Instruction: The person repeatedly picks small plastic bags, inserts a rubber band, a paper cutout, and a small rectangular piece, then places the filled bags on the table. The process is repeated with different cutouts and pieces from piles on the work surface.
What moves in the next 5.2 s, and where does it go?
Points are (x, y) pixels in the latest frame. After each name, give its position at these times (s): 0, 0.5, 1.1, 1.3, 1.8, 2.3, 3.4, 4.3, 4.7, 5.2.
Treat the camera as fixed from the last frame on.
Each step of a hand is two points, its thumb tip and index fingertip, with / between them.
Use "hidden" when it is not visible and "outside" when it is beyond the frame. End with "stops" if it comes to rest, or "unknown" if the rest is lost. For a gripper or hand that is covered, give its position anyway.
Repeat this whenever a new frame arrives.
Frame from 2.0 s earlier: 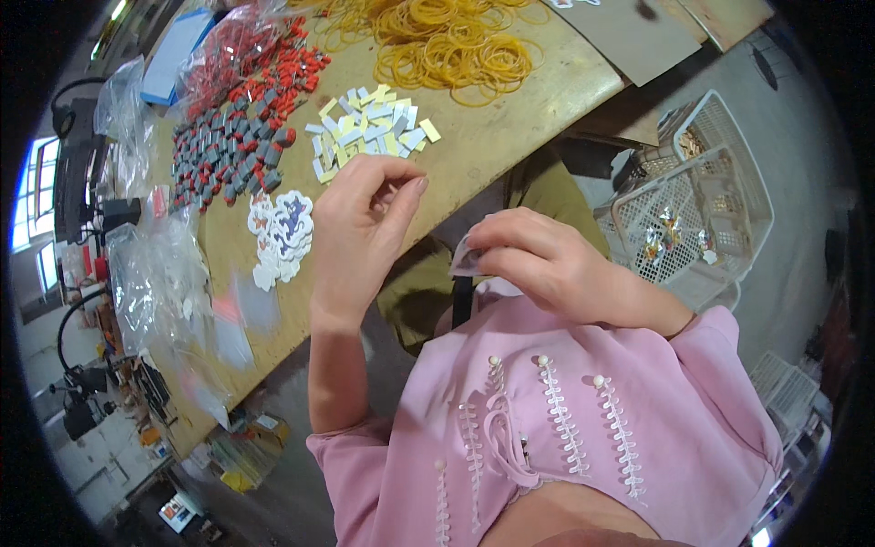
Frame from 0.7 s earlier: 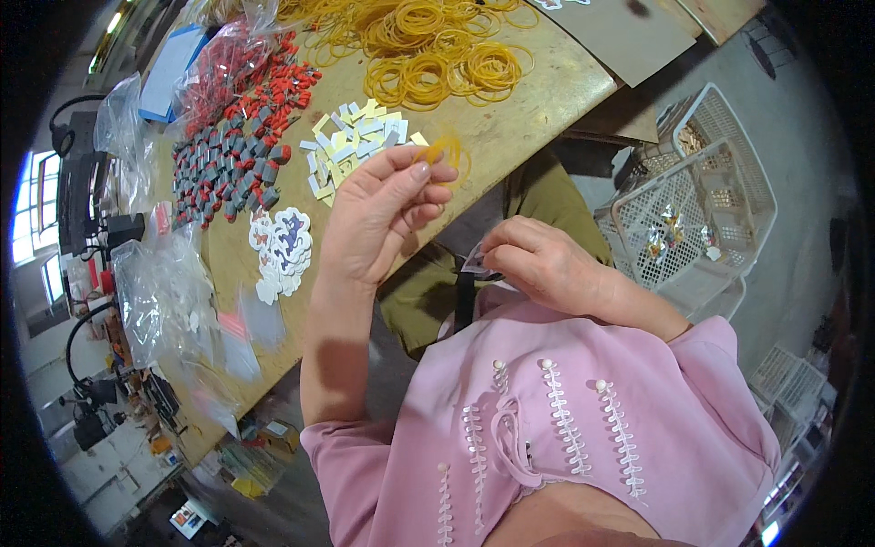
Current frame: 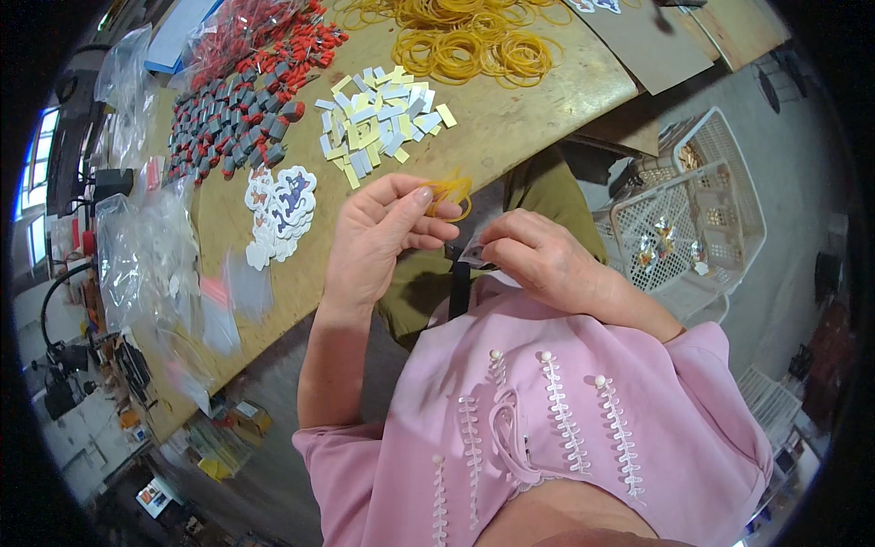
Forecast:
small clear zip bag: (474, 252) (472, 255) (455, 251) (454, 257) (453, 270) (454, 287) (443, 275) (452, 282) (449, 274) (454, 271)
bunch of yellow rubber bands: (448, 197) (429, 214) (413, 232) (466, 248) (466, 270) (454, 278) (445, 266) (457, 286) (449, 280) hidden
left hand: (417, 185)/(433, 190) (411, 215)/(418, 206) (399, 232)/(398, 222) (432, 249)/(430, 235) (435, 286)/(443, 264) (444, 293)/(438, 282) (433, 290)/(412, 258) (446, 282)/(437, 274) (424, 276)/(425, 280) (443, 265)/(433, 265)
right hand: (502, 271)/(495, 258) (498, 268)/(493, 257) (488, 274)/(475, 258) (480, 278)/(464, 260) (479, 283)/(462, 273) (473, 300)/(457, 292) (467, 273)/(454, 269) (463, 274)/(434, 265) (463, 255)/(458, 242) (461, 255)/(455, 251)

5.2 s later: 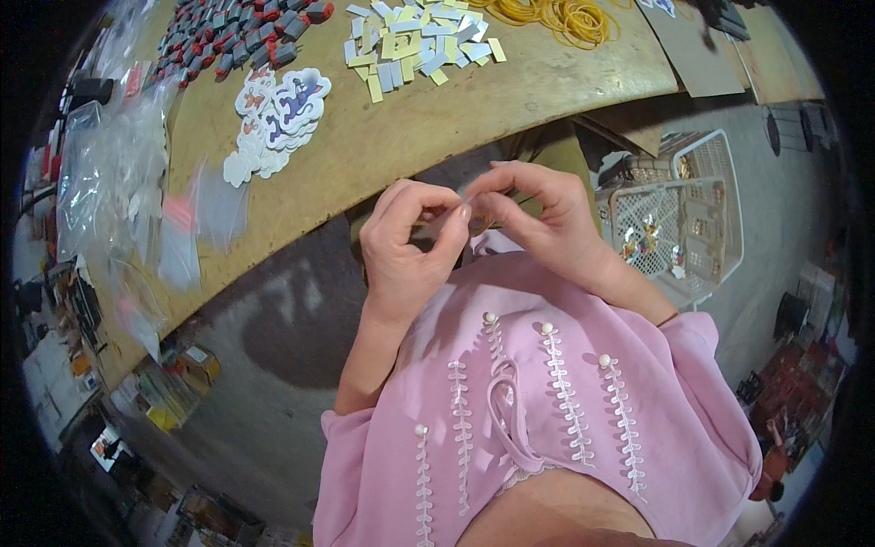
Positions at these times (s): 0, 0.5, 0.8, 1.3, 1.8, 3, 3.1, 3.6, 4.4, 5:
small clear zip bag: (468, 216) (605, 167) hidden hidden hidden hidden hidden hidden hidden hidden
small clear zip bag: hidden hidden hidden (172, 207) (422, 190) (444, 207) (445, 209) (432, 266) (417, 213) (434, 207)
left hand: (455, 207)/(445, 206) (402, 210)/(397, 211) (203, 209)/(192, 204) (171, 201)/(162, 190) (398, 225)/(390, 181) (432, 238)/(426, 232) (432, 247)/(425, 244) (277, 180)/(265, 160) (302, 195)/(284, 179) (337, 154)/(332, 129)
right hand: (480, 199)/(474, 194) (622, 137)/(615, 138) (661, 214)/(666, 211) (550, 206)/(544, 201) (409, 213)/(405, 226) (454, 192)/(457, 205) (461, 207)/(449, 198) (471, 257)/(454, 250) (457, 236)/(441, 221) (466, 235)/(460, 217)

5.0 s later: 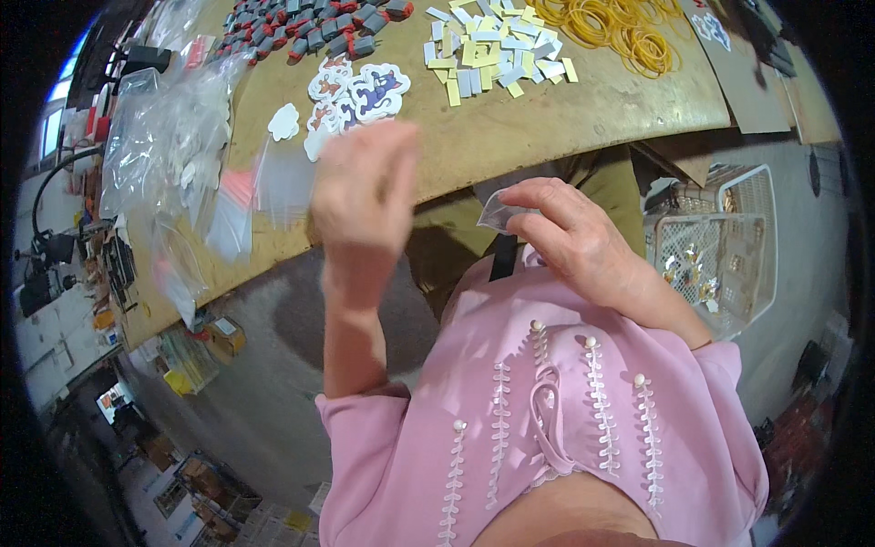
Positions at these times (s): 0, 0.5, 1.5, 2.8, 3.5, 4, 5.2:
small clear zip bag: (499, 213) (501, 218) (502, 219) (495, 235) (494, 241) (507, 221) (544, 188)
purple and white paper cutout: (379, 90) (379, 90) (383, 97) (489, 234) hidden hidden hidden
left hand: (412, 150)/(410, 126) (385, 120)/(371, 99) (366, 107)/(368, 95) (484, 240)/(490, 225) (491, 252)/(487, 232) (397, 107)/(395, 88) outside
right hand: (526, 244)/(522, 226) (529, 249)/(525, 231) (531, 246)/(523, 228) (517, 249)/(510, 234) (518, 242)/(511, 234) (539, 237)/(531, 222) (566, 218)/(557, 203)

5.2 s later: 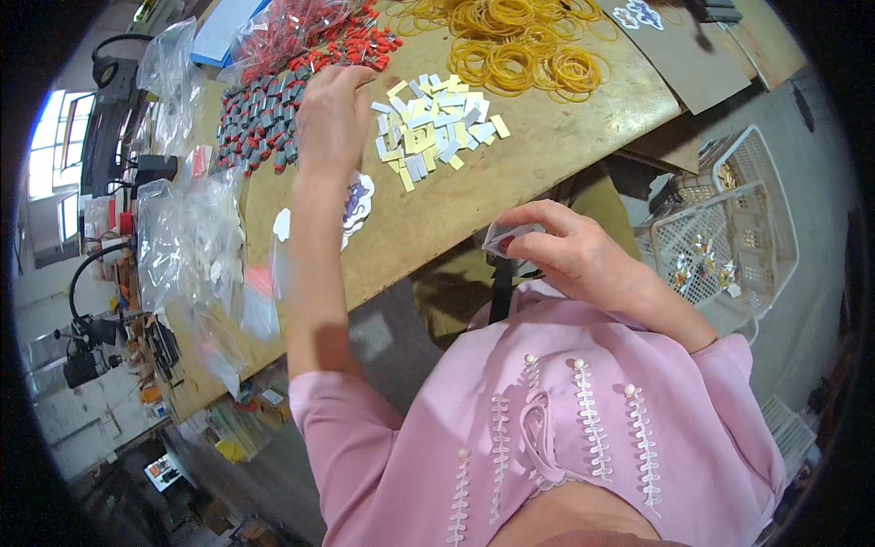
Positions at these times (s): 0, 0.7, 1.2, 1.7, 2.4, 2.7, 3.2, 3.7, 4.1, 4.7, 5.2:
small clear zip bag: (506, 241) (533, 224) (530, 227) (540, 229) (533, 235) (528, 239) (528, 238) (530, 239) (527, 241) stops
small red and grey piece: (507, 243) (521, 230) (531, 221) hidden hidden hidden hidden hidden hidden hidden hidden
bunch of yellow rubber bands: (511, 70) (511, 70) (522, 67) (532, 65) (497, 130) (482, 139) (483, 116) (465, 107) (468, 92) (464, 91) (498, 206)
left hand: (365, 93)/(367, 80) (518, 213)/(522, 198) (552, 89)/(559, 73) (547, 68)/(543, 63) (488, 117)/(481, 92) (473, 141)/(470, 133) (464, 93)/(464, 106) (456, 82)/(449, 99) (459, 64)/(454, 82) (452, 58)/(451, 76) (478, 212)/(494, 199)
right hand: (533, 262)/(518, 252) (539, 243)/(526, 232) (555, 261)/(543, 242) (562, 261)/(555, 243) (554, 266)/(550, 249) (553, 265)/(545, 252) (549, 262)/(543, 251) (553, 265)/(546, 253) stops

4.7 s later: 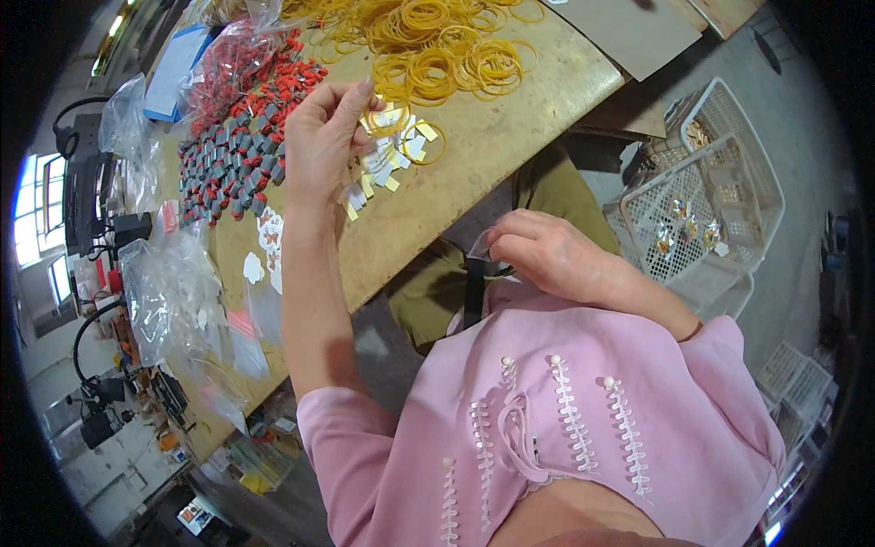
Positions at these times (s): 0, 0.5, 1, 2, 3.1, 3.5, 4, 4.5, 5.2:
small clear zip bag: (483, 246) (480, 250) (476, 256) (473, 281) (454, 291) (456, 292) (452, 281) (456, 282) (476, 277)
bunch of yellow rubber bands: (386, 111) (432, 224) (424, 237) (468, 271) (456, 294) (452, 294) (448, 295) (444, 296) hidden
left hand: (367, 81)/(372, 97) (416, 232)/(433, 215) (428, 246)/(434, 230) (448, 279)/(448, 268) (467, 329)/(460, 296) (467, 325)/(457, 291) (445, 293)/(438, 284) (433, 292)/(434, 290) (467, 286)/(457, 290)
right hand: (513, 265)/(500, 257) (508, 267)/(499, 261) (501, 268)/(493, 261) (491, 297)/(469, 288) (481, 307)/(466, 305) (481, 307)/(466, 299) (467, 287)/(456, 281) (466, 272)/(462, 260) (493, 256)/(487, 254)

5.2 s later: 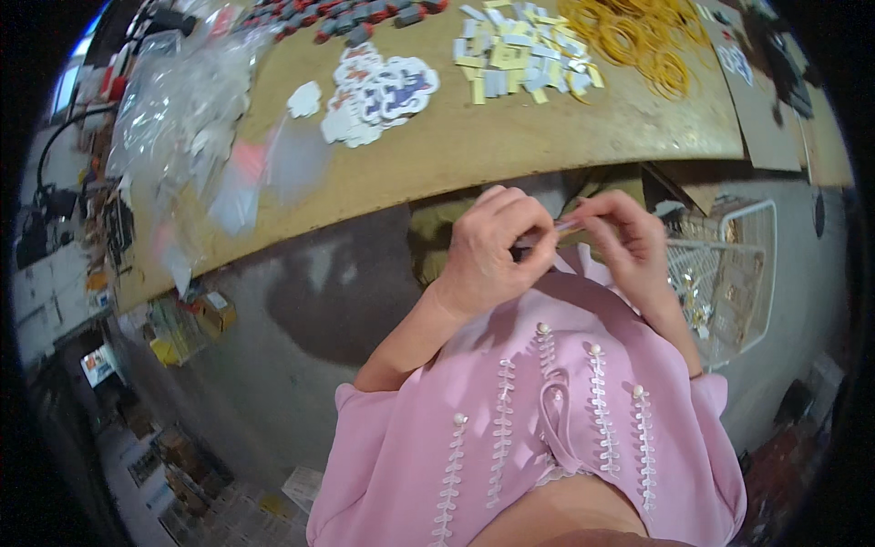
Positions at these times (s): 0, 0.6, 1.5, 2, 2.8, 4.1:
small clear zip bag: hidden hidden (503, 187) (527, 230) (511, 248) (513, 226)
left hand: (545, 234)/(537, 233) (273, 146)/(263, 149) (488, 234)/(507, 190) (513, 229)/(509, 227) (493, 269)/(491, 259) (299, 141)/(300, 136)
right hand: (580, 220)/(576, 215) (697, 270)/(701, 267) (516, 217)/(508, 231) (524, 223)/(527, 238) (536, 263)/(528, 249) (547, 248)/(535, 233)

